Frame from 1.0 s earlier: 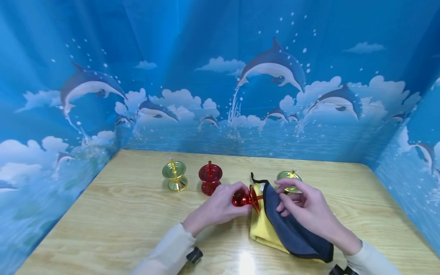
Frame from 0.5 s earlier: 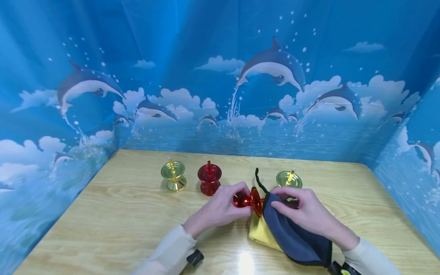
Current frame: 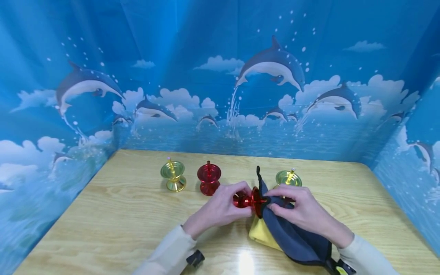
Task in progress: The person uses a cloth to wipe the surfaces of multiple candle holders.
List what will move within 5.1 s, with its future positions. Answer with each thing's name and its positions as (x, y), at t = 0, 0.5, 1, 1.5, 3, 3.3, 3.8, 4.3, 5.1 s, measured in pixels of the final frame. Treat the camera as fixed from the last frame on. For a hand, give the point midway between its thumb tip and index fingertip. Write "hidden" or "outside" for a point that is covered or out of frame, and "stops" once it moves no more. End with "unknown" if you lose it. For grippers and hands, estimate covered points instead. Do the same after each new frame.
shiny red candle holder: (245, 200) (246, 200) (245, 200) (241, 200) (244, 198) (244, 198) (241, 198) (236, 198) (237, 192)
left hand: (254, 206) (254, 206) (253, 206) (247, 205) (253, 203) (253, 203) (248, 203) (243, 202) (244, 195)

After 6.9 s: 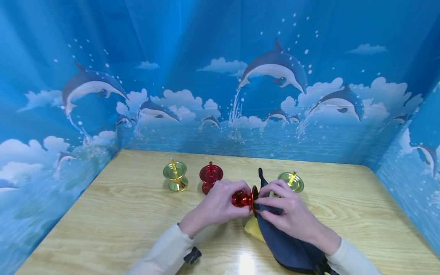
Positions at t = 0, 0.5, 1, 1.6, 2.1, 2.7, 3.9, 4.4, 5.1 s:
shiny red candle holder: (243, 199) (246, 199) (241, 195) (239, 192) (238, 191) (236, 198) (235, 205) (241, 210) (241, 205)
left hand: (250, 203) (253, 203) (250, 200) (248, 194) (244, 191) (240, 198) (241, 211) (246, 214) (244, 208)
right hand: (256, 207) (258, 197) (254, 204) (260, 200) (258, 200) (257, 203) (252, 206) (252, 204) (253, 199)

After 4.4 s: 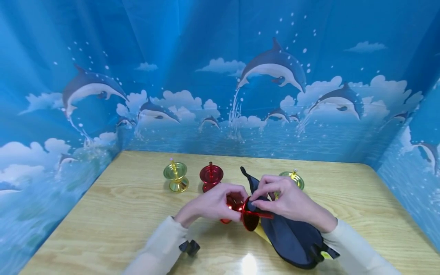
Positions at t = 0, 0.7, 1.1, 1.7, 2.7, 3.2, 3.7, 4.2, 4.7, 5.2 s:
shiny red candle holder: (241, 209) (241, 205) (239, 203) (235, 200) (236, 196) (236, 192) (238, 193) (240, 195) (240, 195) (242, 191)
dark gray and yellow cloth: (287, 229) (287, 227) (285, 227) (283, 225) (279, 227) (277, 227) (278, 226) stops
left hand: (246, 214) (244, 208) (243, 205) (240, 195) (240, 195) (241, 193) (243, 193) (245, 196) (244, 196) (238, 193)
right hand: (252, 203) (253, 198) (255, 196) (254, 193) (250, 197) (247, 194) (250, 196) (256, 188) (255, 194) (261, 190)

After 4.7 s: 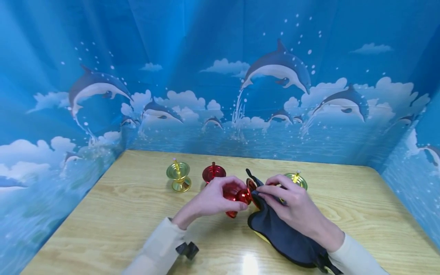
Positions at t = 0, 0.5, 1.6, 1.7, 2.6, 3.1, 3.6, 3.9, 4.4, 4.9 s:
shiny red candle holder: (243, 196) (244, 192) (242, 180) (243, 180) (242, 174) (242, 176) (244, 175) (242, 173) (241, 173) (253, 202)
left hand: (247, 197) (240, 194) (240, 182) (241, 183) (239, 177) (239, 175) (240, 176) (237, 175) (235, 175) (248, 199)
right hand: (258, 196) (264, 191) (265, 183) (262, 183) (253, 188) (254, 186) (257, 187) (256, 189) (262, 188) (270, 187)

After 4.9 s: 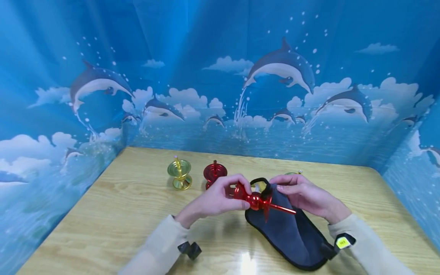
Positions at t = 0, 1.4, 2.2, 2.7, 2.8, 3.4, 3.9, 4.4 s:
dark gray and yellow cloth: (287, 227) (291, 227) (290, 223) (289, 219) (289, 220) (290, 222) (289, 219) (283, 215)
left hand: (249, 199) (253, 201) (250, 196) (248, 192) (248, 192) (253, 197) (251, 191) (247, 184)
right hand: (271, 186) (270, 192) (264, 191) (262, 191) (261, 188) (263, 186) (265, 188) (261, 191)

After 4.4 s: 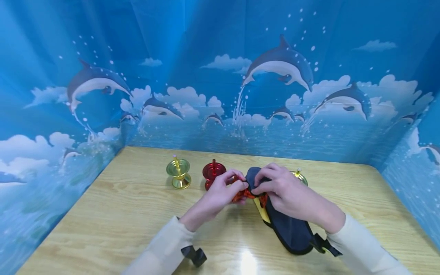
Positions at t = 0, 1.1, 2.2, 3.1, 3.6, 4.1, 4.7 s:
right hand: (260, 190) (254, 198) (258, 192) (255, 182) (253, 190) (249, 190) (249, 200)

